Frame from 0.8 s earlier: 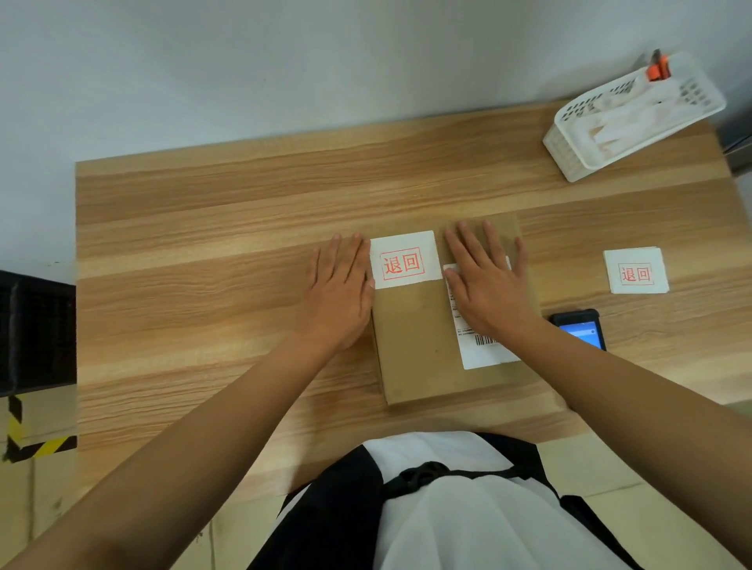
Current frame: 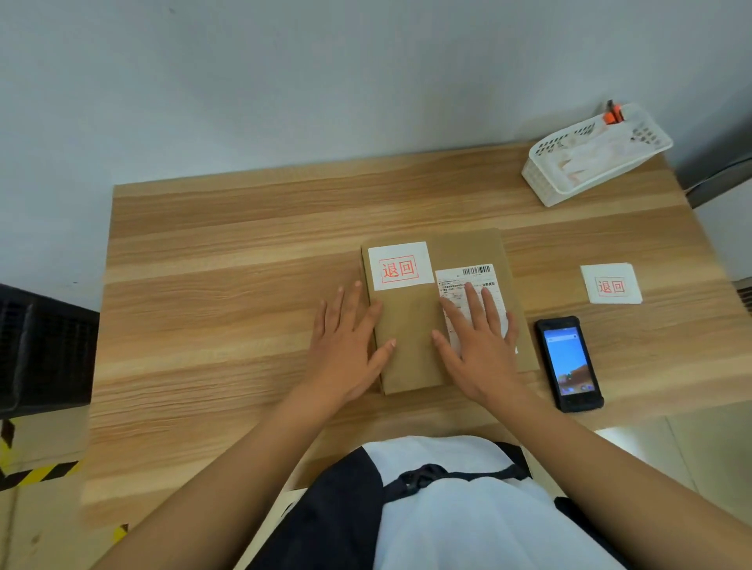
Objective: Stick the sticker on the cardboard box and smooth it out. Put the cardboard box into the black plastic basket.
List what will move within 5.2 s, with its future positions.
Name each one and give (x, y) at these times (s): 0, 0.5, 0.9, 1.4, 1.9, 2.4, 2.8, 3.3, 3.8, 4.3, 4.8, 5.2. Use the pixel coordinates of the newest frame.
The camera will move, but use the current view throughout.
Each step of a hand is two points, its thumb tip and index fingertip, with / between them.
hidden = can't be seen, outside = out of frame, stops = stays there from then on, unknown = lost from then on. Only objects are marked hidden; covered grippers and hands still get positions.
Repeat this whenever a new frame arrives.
brown cardboard box with labels: (449, 309) (449, 309) (449, 308) (456, 309) (364, 370) outside outside outside outside hidden outside outside
left hand: (392, 337)/(377, 293) (347, 309)/(337, 307) (370, 309)/(373, 311) (388, 323)/(395, 323) (283, 470)/(275, 443) outside outside outside unknown
right hand: (437, 330)/(444, 295) (526, 299)/(540, 272) (509, 307)/(504, 296) (514, 304)/(504, 289) (426, 323)/(404, 311) (176, 510)/(144, 509) outside outside outside unknown

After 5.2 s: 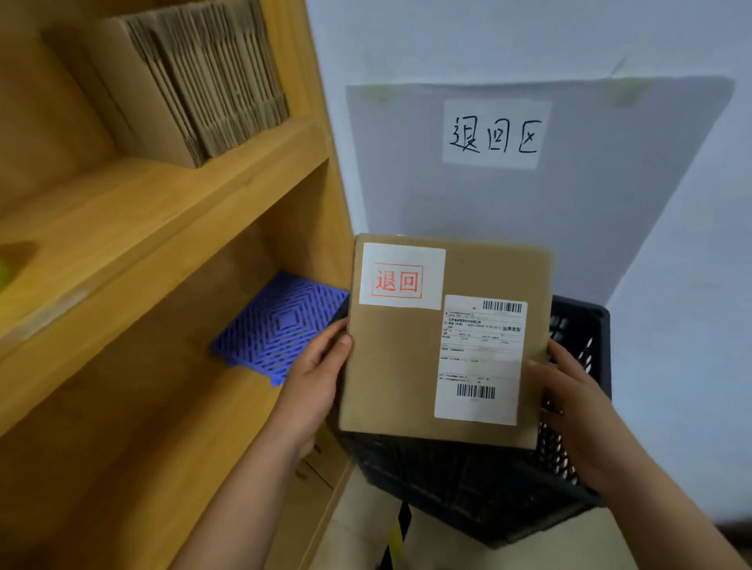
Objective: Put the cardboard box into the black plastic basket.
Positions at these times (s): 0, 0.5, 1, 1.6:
brown cardboard box with labels: (447, 341) (453, 327) (452, 366) (453, 373)
left hand: (347, 334)/(352, 318) (397, 297)/(403, 310) (419, 329)/(419, 352) (422, 340)/(419, 353)
right hand: (526, 364)/(518, 335) (502, 334)/(501, 335) (491, 370)/(488, 381) (488, 380)/(487, 391)

